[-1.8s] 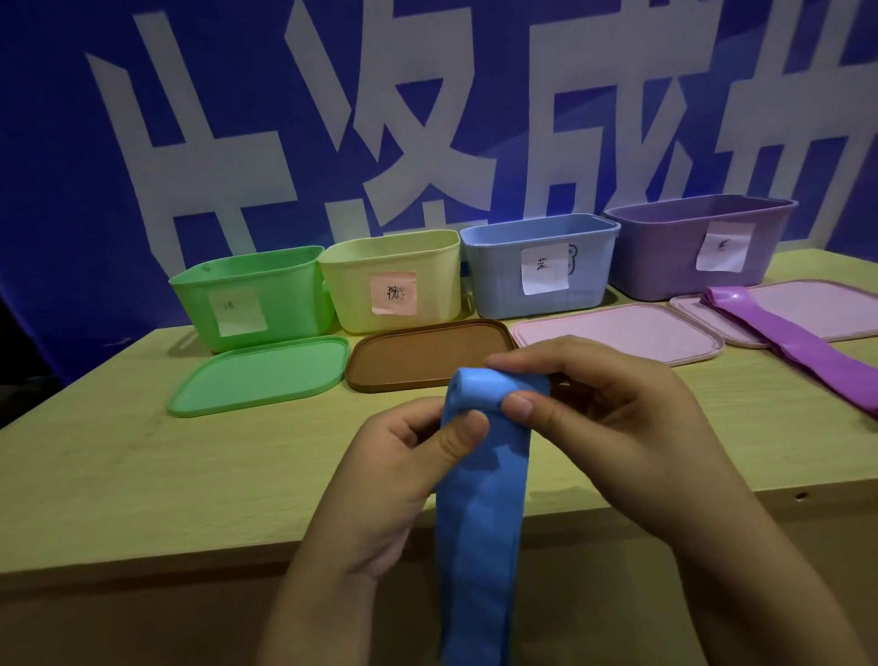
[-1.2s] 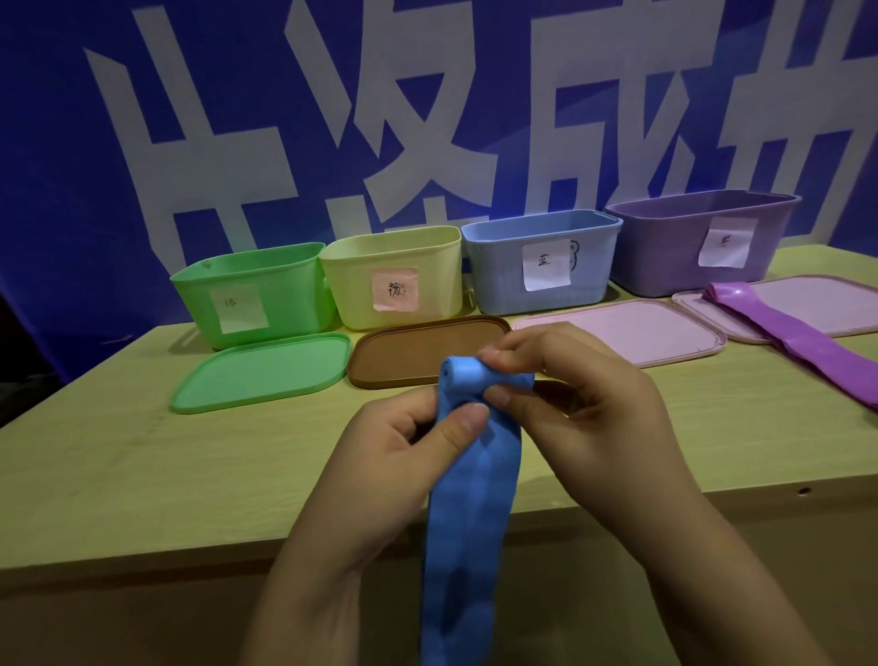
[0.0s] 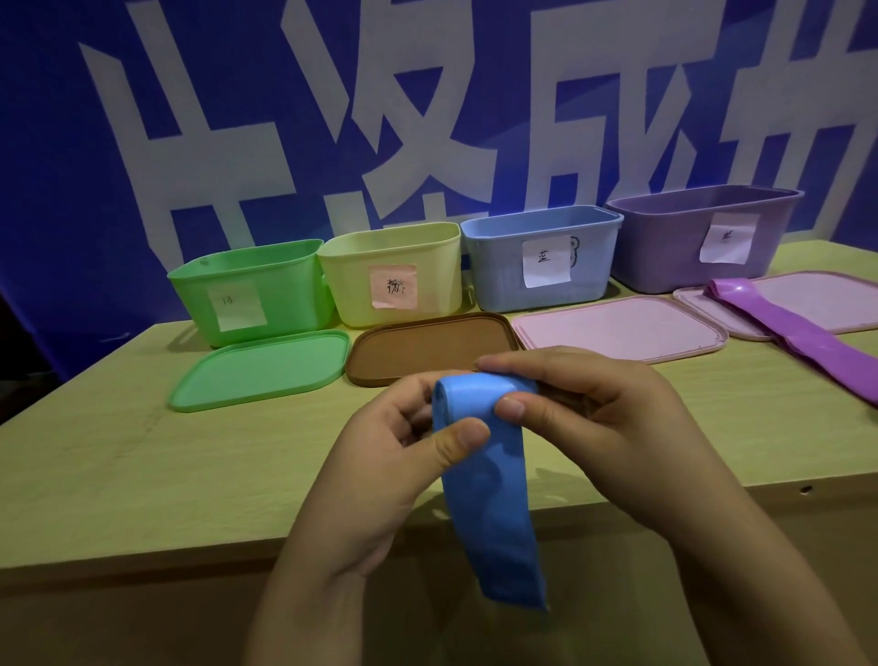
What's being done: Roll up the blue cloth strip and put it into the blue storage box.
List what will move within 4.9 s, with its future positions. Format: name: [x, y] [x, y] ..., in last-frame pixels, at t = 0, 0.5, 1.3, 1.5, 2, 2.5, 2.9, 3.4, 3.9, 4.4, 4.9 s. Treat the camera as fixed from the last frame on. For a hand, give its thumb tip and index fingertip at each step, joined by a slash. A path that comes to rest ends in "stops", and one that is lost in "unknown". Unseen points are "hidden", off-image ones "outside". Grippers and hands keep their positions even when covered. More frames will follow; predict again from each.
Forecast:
blue cloth strip: [488, 474] [507, 474] [476, 463] [478, 481] [501, 471] [516, 450] [514, 478] [502, 466] [495, 468] [506, 467] [518, 457]
left hand: [492, 436]/[492, 381] [514, 424]/[530, 421] [481, 405]/[503, 400] [498, 412]/[514, 391] [471, 430]/[505, 421] [518, 420]/[522, 392] [532, 457]/[526, 389] [490, 422]/[505, 382] [490, 445]/[492, 367] [472, 432]/[490, 381] [484, 431]/[507, 396]
right hand: [506, 403]/[475, 357] [511, 380]/[507, 331] [492, 405]/[470, 375] [500, 401]/[467, 360] [526, 406]/[499, 352] [527, 401]/[503, 356] [508, 410]/[496, 359] [496, 420]/[470, 365] [505, 413]/[465, 373] [525, 401]/[494, 353] [528, 406]/[497, 362]

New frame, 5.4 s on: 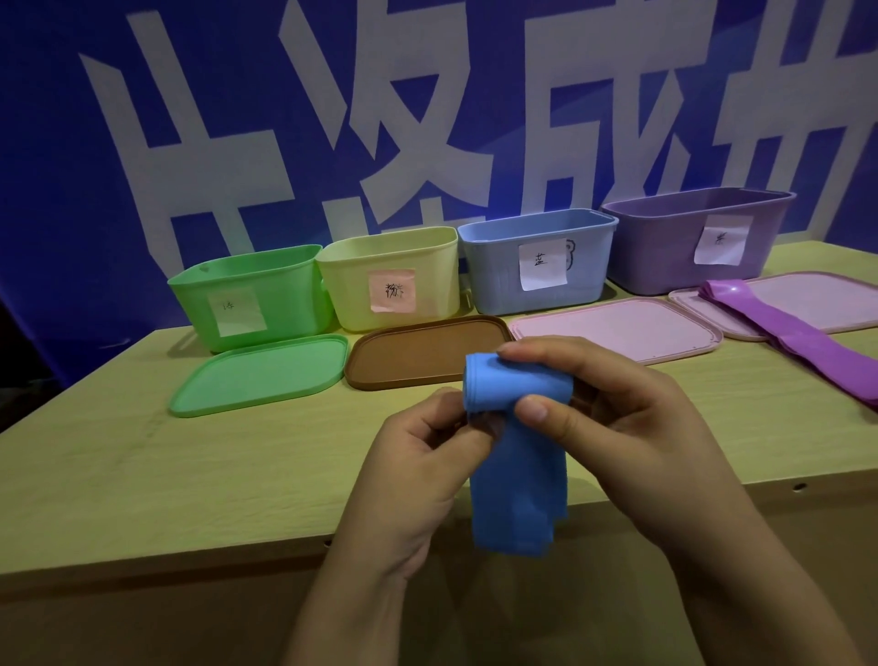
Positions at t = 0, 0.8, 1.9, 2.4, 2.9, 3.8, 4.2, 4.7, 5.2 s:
blue cloth strip: [517, 446] [523, 460] [511, 387] [503, 391] [512, 395] [492, 441] [492, 436] [493, 444] [497, 454]
left hand: [499, 420]/[522, 383] [540, 428]/[536, 392] [479, 400]/[476, 392] [475, 395]/[485, 389] [489, 386]/[484, 367] [491, 408]/[490, 384] [497, 400]/[494, 367] [486, 407]/[503, 370] [502, 408]/[509, 384]
right hand: [520, 406]/[492, 352] [534, 382]/[519, 329] [538, 352]/[511, 301] [546, 346]/[514, 295] [555, 346]/[520, 294] [519, 379]/[491, 331] [507, 384]/[476, 329] [495, 389]/[478, 335] [499, 405]/[473, 356]

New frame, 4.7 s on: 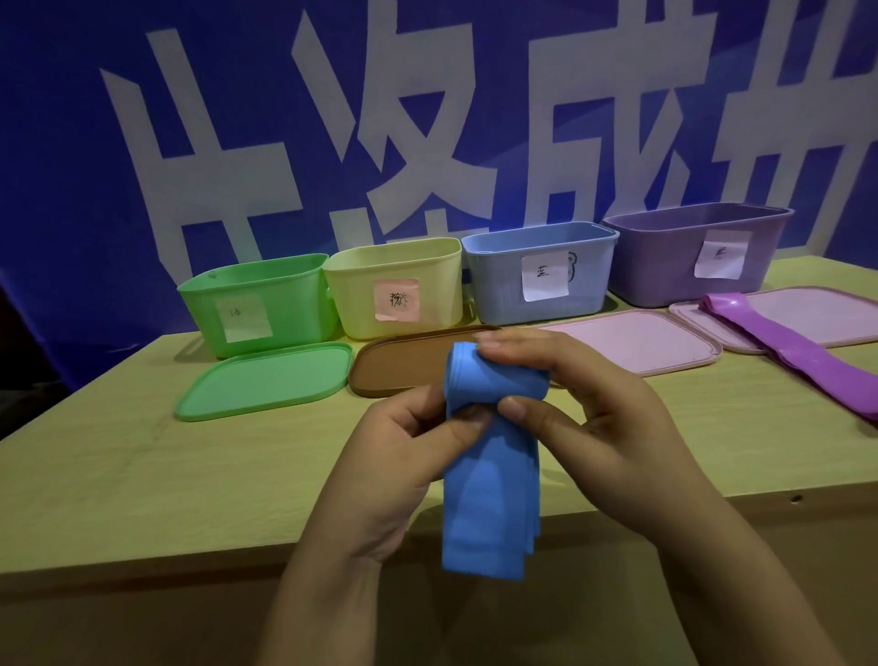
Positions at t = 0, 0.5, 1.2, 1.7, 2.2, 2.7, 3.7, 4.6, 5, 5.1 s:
blue cloth strip: [494, 450] [498, 459] [509, 468] [509, 434] [513, 431] [511, 426] [501, 420] [521, 392] [520, 400] [518, 405]
left hand: [488, 414]/[504, 378] [504, 414]/[511, 392] [501, 447]/[516, 387] [496, 429]/[503, 392] [498, 429]/[504, 400] [501, 437]/[499, 415] [500, 436]/[492, 390] [513, 418]/[529, 391] [531, 413]/[520, 386] [521, 419]/[519, 379]
right hand: [497, 397]/[481, 345] [500, 412]/[476, 365] [521, 401]/[491, 365] [535, 395]/[506, 352] [513, 390]/[508, 340] [511, 397]/[506, 346] [521, 393]/[507, 359] [538, 391]/[533, 342] [523, 415]/[524, 374] [544, 402]/[520, 364]

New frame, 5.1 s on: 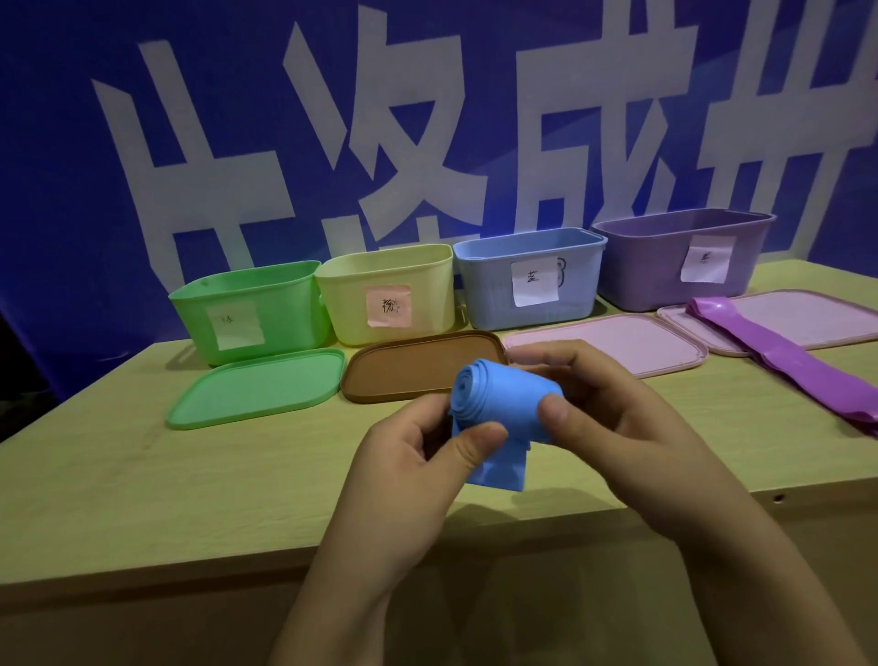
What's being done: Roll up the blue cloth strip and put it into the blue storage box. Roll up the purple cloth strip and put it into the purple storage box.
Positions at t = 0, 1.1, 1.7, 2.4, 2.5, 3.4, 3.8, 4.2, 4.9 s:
blue cloth strip: [503, 409] [493, 413] [513, 409] [527, 412] [537, 413] [511, 312] [523, 158] [510, 149] [521, 281]
left hand: [506, 423]/[504, 384] [528, 434]/[508, 387] [522, 429]/[498, 344] [556, 398]/[536, 399] [563, 406]/[537, 361] [529, 346]/[518, 314] [530, 214]/[528, 187] [517, 189]/[513, 183] [523, 302]/[526, 297]
right hand: [528, 406]/[505, 369] [501, 443]/[480, 388] [534, 377]/[527, 391] [560, 368]/[558, 403] [559, 365]/[566, 403] [517, 300]/[525, 323] [535, 183]/[530, 203] [557, 160]/[558, 167] [551, 215]/[552, 214]

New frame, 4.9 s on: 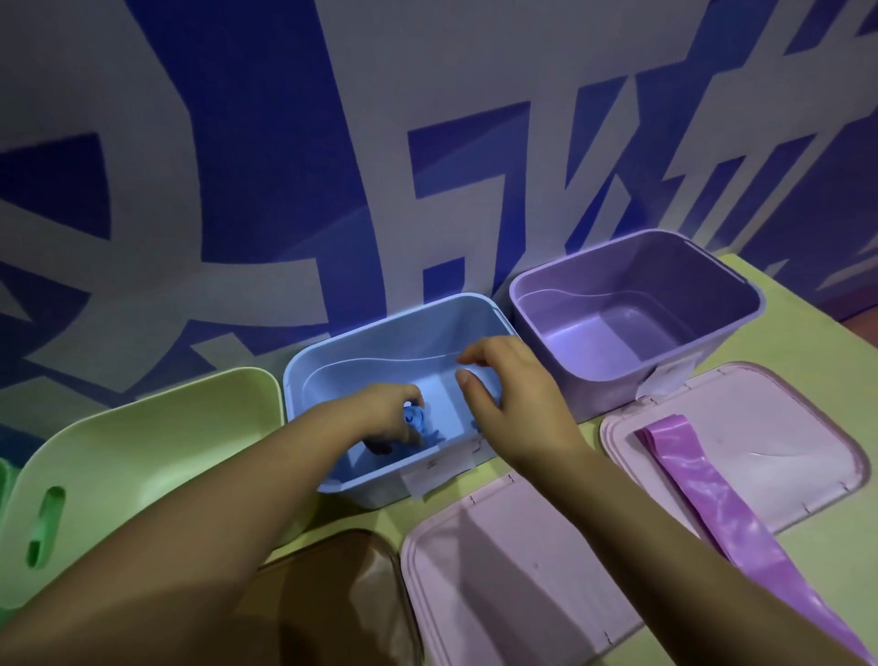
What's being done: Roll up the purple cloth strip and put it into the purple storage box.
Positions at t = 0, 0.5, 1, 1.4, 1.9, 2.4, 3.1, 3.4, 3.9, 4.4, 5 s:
blue cloth strip: [416, 423] [403, 452] [403, 452] hidden hidden hidden hidden hidden hidden hidden hidden
purple cloth strip: [734, 529] [734, 529] [777, 587] [815, 626] outside hidden hidden hidden hidden hidden hidden
left hand: [422, 442]/[424, 410] [431, 370]/[423, 331] [639, 590]/[625, 519] outside/[651, 633] outside unknown
right hand: [458, 365]/[458, 354] [645, 408]/[647, 379] [726, 524]/[762, 509] [737, 532]/[737, 528] outside unknown

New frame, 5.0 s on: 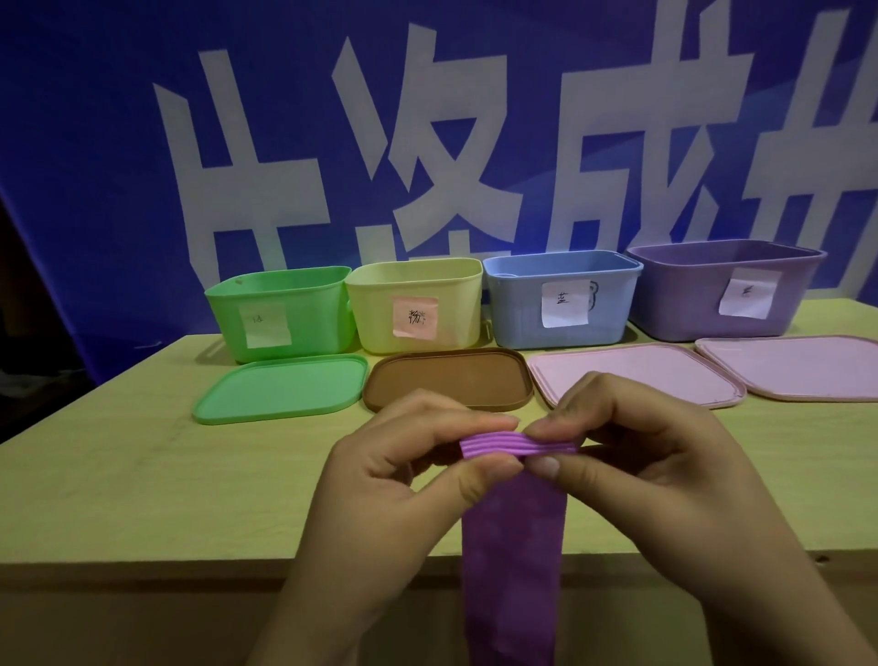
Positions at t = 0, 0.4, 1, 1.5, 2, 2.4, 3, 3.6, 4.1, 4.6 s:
purple cloth strip: [513, 536] [496, 536] [509, 532] [512, 543] [510, 541] [521, 547] [522, 535] [541, 549] [525, 540] [523, 533]
left hand: [529, 462]/[529, 404] [506, 437]/[528, 399] [516, 419]/[540, 422] [499, 415]/[548, 447] [518, 434]/[540, 424] [530, 472]/[540, 428] [531, 485]/[544, 456] [559, 447]/[552, 472] [536, 454]/[548, 429] [532, 476]/[530, 408]
right hand: [523, 481]/[530, 451] [540, 474]/[526, 433] [556, 444]/[527, 433] [549, 455]/[530, 456] [600, 412]/[546, 363] [522, 453]/[504, 416] [530, 435]/[514, 404] [553, 434]/[543, 400] [540, 453]/[514, 416] [550, 457]/[517, 404]

